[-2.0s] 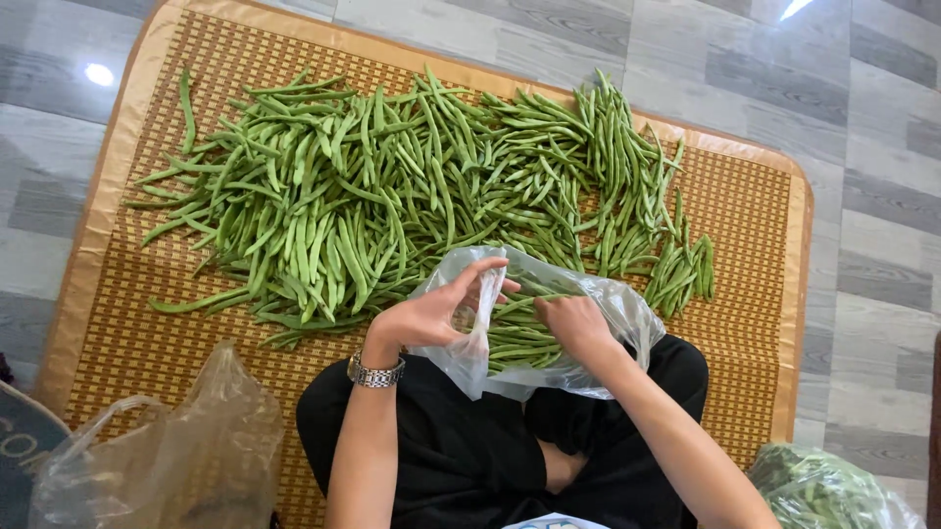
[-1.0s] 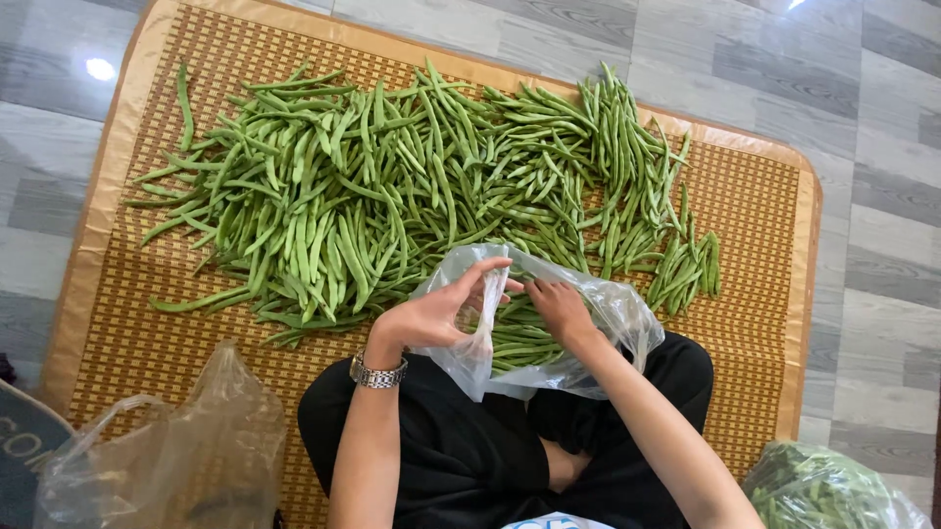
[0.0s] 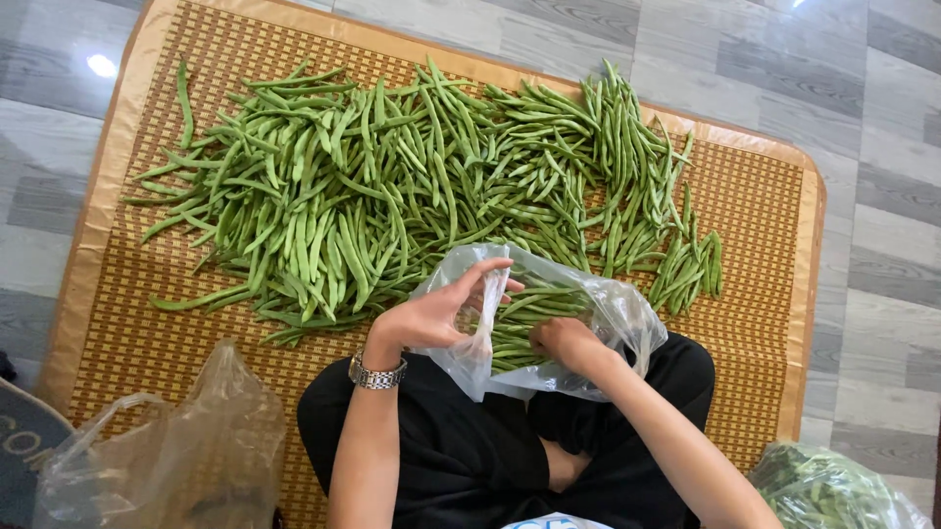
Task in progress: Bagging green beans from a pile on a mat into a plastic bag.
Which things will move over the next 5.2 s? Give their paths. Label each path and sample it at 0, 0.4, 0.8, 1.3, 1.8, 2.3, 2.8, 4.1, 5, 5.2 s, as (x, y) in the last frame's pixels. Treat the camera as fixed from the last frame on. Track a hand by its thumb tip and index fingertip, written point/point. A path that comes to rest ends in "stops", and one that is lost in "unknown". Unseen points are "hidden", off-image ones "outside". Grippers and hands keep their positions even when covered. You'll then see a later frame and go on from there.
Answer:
handful of green beans: hidden hidden hidden hidden hidden hidden (526, 227) (530, 234) (578, 285) (518, 340)
right hand: (537, 348)/(542, 347) (520, 376)/(531, 366) (556, 269)/(554, 266) (559, 233)/(538, 207) (530, 240)/(529, 224) (523, 245)/(532, 225) (521, 241)/(529, 232) (519, 254)/(530, 239) (557, 313)/(555, 308) (520, 352)/(522, 340)

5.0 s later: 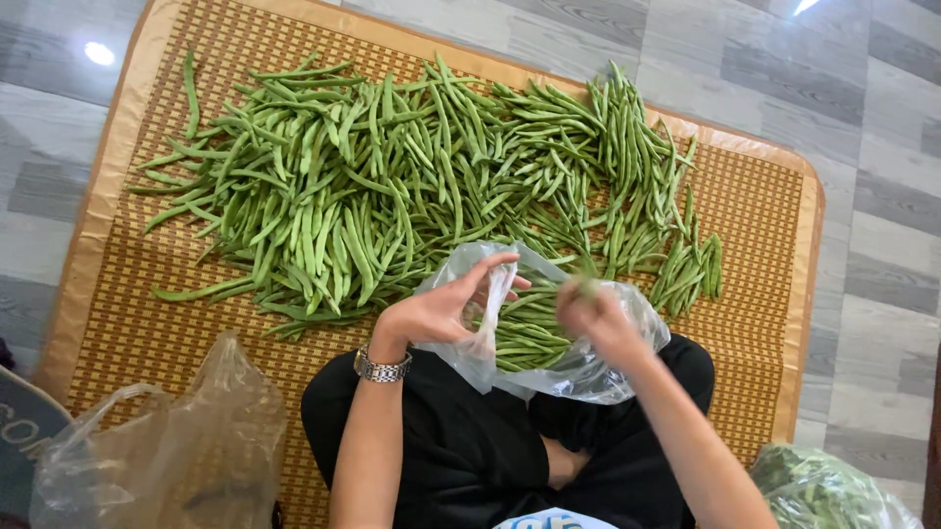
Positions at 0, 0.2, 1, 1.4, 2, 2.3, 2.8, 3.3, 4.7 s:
clear plastic bag with green beans: (541, 322) (541, 324) (543, 331) (545, 326) (546, 321) (540, 318) (537, 316) (523, 307) (529, 305)
handful of green beans: (584, 284) (520, 337) hidden hidden hidden hidden hidden hidden hidden
right hand: (562, 311)/(561, 306) (522, 349)/(524, 338) (552, 355)/(546, 359) (551, 321)/(550, 313) (548, 329)/(541, 306) (537, 322)/(542, 319) (551, 199)/(561, 179) (551, 170)/(558, 140) (560, 162)/(568, 151)

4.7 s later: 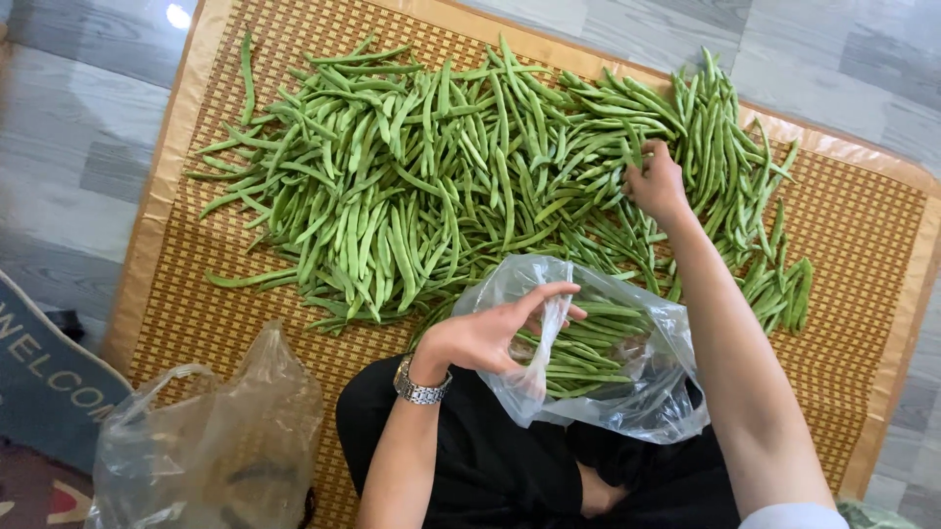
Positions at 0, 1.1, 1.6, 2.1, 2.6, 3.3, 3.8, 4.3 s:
clear plastic bag with green beans: (581, 348) (596, 375) (594, 370) (598, 379) (596, 374) (581, 358) (576, 350) (569, 347)
handful of green beans: (635, 153) (587, 316) hidden hidden hidden hidden hidden hidden
left hand: (541, 403)/(582, 285) (537, 417)/(580, 290) (536, 422)/(579, 299) (540, 426)/(583, 298) (539, 424)/(583, 296) (537, 410)/(581, 285) stops
right hand: (629, 166)/(640, 152) (590, 340)/(577, 324) (578, 360)/(576, 353) (564, 379)/(557, 371) (600, 364)/(605, 355) (619, 220)/(639, 191) (633, 196)/(644, 188) (643, 158)/(629, 189)

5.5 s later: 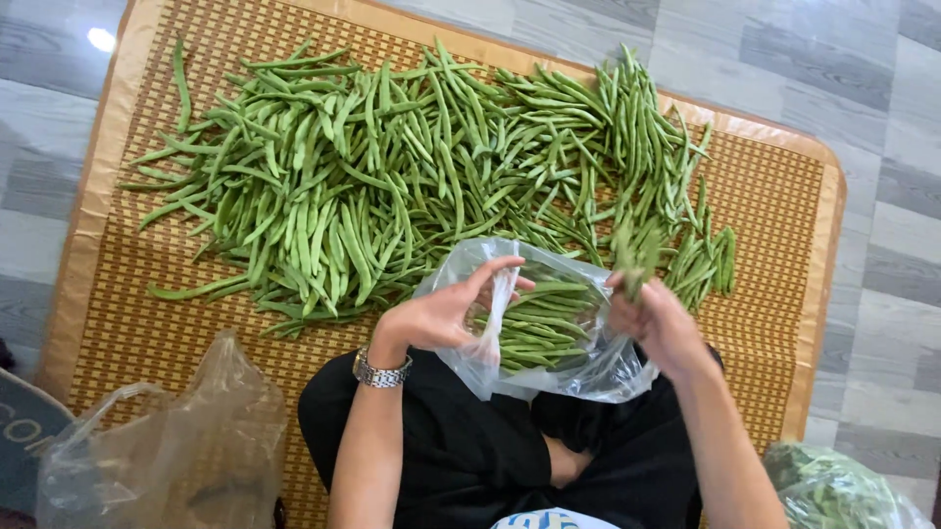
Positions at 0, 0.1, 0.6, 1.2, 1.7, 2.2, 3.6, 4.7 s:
clear plastic bag with green beans: (537, 320) (542, 322) (543, 326) (545, 325) (537, 320) (515, 309) (511, 317) (508, 314)
handful of green beans: (634, 260) (586, 303) (549, 294) hidden hidden hidden hidden hidden
right hand: (638, 292)/(611, 281) (602, 318)/(571, 320) (572, 317)/(540, 273) (557, 323)/(558, 287) (545, 196)/(545, 181) (527, 168)/(511, 134) (526, 188)/(510, 159) (537, 190)/(529, 177)

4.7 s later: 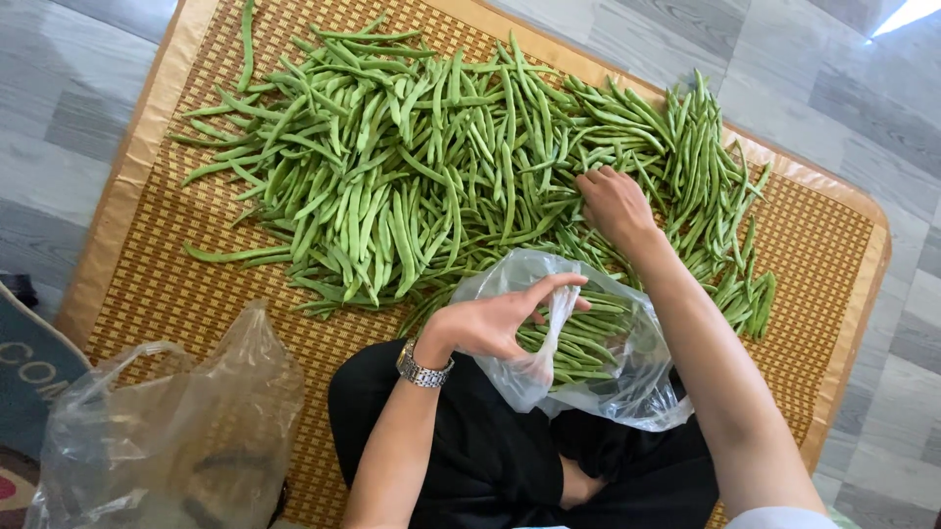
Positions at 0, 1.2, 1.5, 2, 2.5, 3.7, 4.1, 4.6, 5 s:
clear plastic bag with green beans: (573, 339) (596, 354) (605, 375) (615, 388) (612, 367) (622, 368) (604, 364) (594, 352) (591, 348)
handful of green beans: (582, 188) (638, 359) (593, 358) hidden hidden hidden hidden hidden hidden
left hand: (549, 394)/(590, 277) (549, 402)/(593, 288) (554, 415)/(597, 295) (558, 425)/(603, 310) (562, 413)/(610, 299) (557, 426)/(614, 306) (561, 416)/(610, 301) (558, 407)/(601, 296) (556, 405)/(601, 295)
right hand: (590, 206)/(584, 192) (639, 367)/(630, 354) (591, 368)/(587, 353) (597, 356)/(595, 331) (569, 352)/(575, 332) (592, 381)/(595, 389) (614, 313)/(611, 311) (506, 226)/(505, 197) (506, 233)/(505, 197)

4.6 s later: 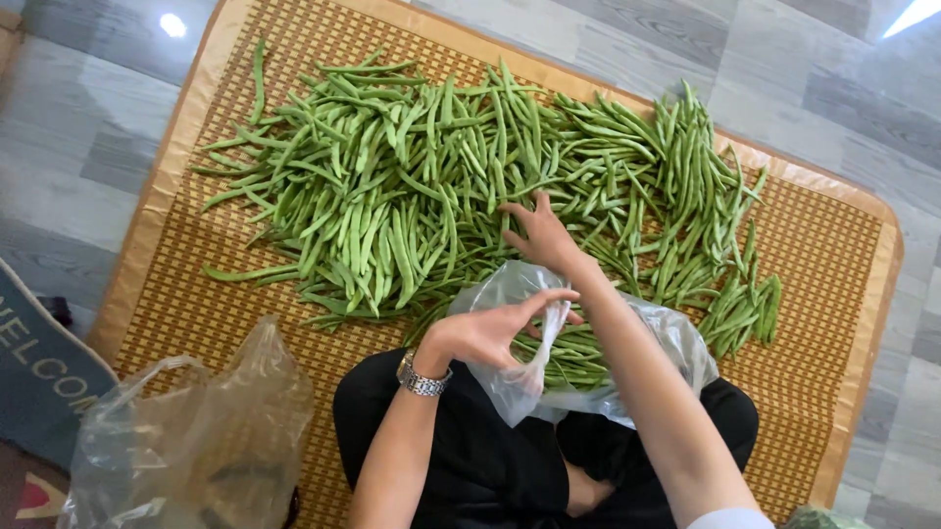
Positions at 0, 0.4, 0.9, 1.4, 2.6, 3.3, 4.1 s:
handful of green beans: hidden hidden (520, 221) (521, 222) (576, 331) hidden hidden
left hand: (542, 398)/(582, 292) (541, 397)/(584, 291) (540, 393)/(583, 290) (539, 393)/(581, 291) (534, 408)/(585, 295) (535, 406)/(586, 293) (536, 411)/(577, 344)
right hand: (501, 234)/(500, 207) (502, 241)/(500, 207) (509, 235)/(517, 213) (511, 233)/(512, 217) (575, 351)/(576, 343) (590, 256)/(590, 251) (589, 259)/(585, 260)

